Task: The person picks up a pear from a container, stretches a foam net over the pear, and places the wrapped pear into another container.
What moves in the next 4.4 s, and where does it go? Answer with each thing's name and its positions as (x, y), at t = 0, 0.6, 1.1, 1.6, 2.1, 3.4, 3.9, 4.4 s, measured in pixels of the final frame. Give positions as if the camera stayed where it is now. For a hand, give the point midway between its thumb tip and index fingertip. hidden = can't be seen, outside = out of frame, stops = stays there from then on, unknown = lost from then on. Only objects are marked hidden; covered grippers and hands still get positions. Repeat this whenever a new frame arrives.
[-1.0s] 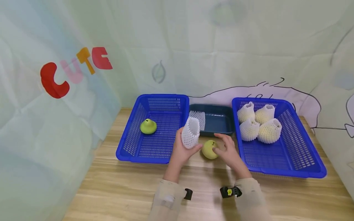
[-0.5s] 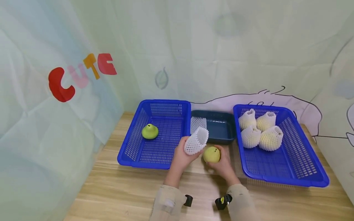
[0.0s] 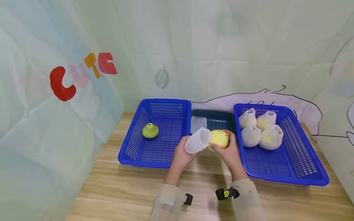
yellow pear: (219, 139) (222, 132) (221, 133) (222, 133) (221, 135) (217, 139) (221, 138) (216, 143)
white foam net: (197, 141) (199, 142) (198, 143) (200, 143) (212, 151) (198, 138) (204, 140) (210, 146)
left hand: (190, 144) (190, 145) (191, 145) (193, 144) (200, 139) (195, 139) (204, 146) (205, 146)
right hand: (211, 137) (219, 128) (217, 130) (217, 130) (216, 132) (210, 137) (217, 133) (212, 135)

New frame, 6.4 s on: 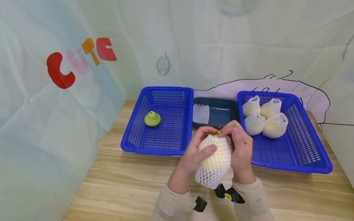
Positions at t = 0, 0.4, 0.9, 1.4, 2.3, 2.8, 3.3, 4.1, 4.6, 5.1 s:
yellow pear: (215, 154) (212, 162) (212, 159) (211, 149) (207, 149) (217, 134) (221, 138) (231, 141) (265, 123) (257, 140)
white foam net: (213, 161) (211, 163) (211, 158) (210, 146) (206, 147) (220, 131) (224, 136) (233, 140) (266, 122) (257, 139)
left hand: (208, 137) (206, 139) (203, 134) (196, 130) (202, 134) (204, 134) (209, 137) (210, 132) (184, 133) (184, 135)
right hand: (220, 133) (213, 135) (218, 125) (199, 142) (195, 144) unknown

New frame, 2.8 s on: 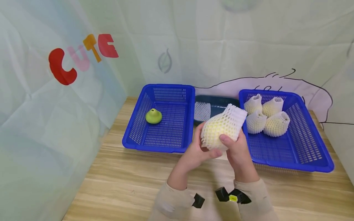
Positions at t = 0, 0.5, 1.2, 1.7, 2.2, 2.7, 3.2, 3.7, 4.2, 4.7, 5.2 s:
yellow pear: (219, 131) (223, 136) (232, 139) (267, 121) (258, 138) (257, 140) (256, 138) (259, 141) stops
white foam net: (222, 128) (226, 133) (235, 138) (268, 121) (258, 138) (257, 139) (256, 137) (261, 140) stops
left hand: (206, 132) (211, 135) (212, 130) (185, 130) (185, 133) (184, 133) (185, 133) (184, 133) (185, 135) (185, 135) (146, 100)

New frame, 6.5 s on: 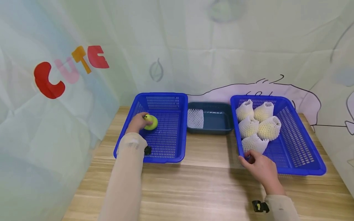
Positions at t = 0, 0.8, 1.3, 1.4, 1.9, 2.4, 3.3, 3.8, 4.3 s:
green pear: (150, 122) (160, 112) (168, 121) (170, 124) (184, 128) (203, 134) (211, 147) (210, 149) (212, 150)
left hand: (143, 117) (153, 106) (161, 114) (164, 116) (179, 121) (197, 127) (205, 140) (205, 144) (205, 146)

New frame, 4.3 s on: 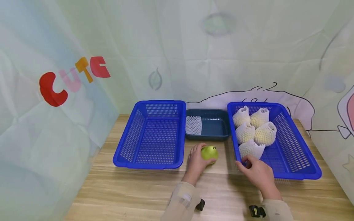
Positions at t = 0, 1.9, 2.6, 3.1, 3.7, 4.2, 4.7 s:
green pear: (209, 154) (201, 153) (201, 153) (201, 153) (201, 153) (201, 153) (206, 152)
white foam net: (194, 125) (192, 124) (195, 122) (200, 138) (203, 143) (188, 137) (193, 143)
left hand: (204, 151) (177, 145) (178, 140) (190, 137) (184, 142) (182, 142) (184, 146)
right hand: (231, 162) (192, 122) (191, 117) (198, 135) (208, 141) (207, 141) (203, 150)

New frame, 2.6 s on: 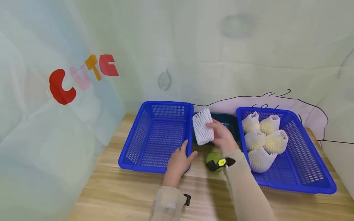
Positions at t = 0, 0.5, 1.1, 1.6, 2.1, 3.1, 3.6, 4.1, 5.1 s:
green pear: (214, 160) (214, 160) (214, 160) (214, 160) (217, 161) (238, 150) (241, 161) (241, 159) (236, 165)
white foam net: (203, 126) (210, 144) (214, 149) (196, 142) (201, 149) (206, 153) (209, 162) (215, 158) (219, 161)
left hand: (185, 144) (198, 142) (193, 147) (190, 146) (191, 151) (197, 154) (204, 162) (202, 149) (205, 153)
right hand: (199, 121) (207, 141) (218, 147) (216, 147) (210, 155) (235, 143) (232, 142) (234, 141) (223, 148)

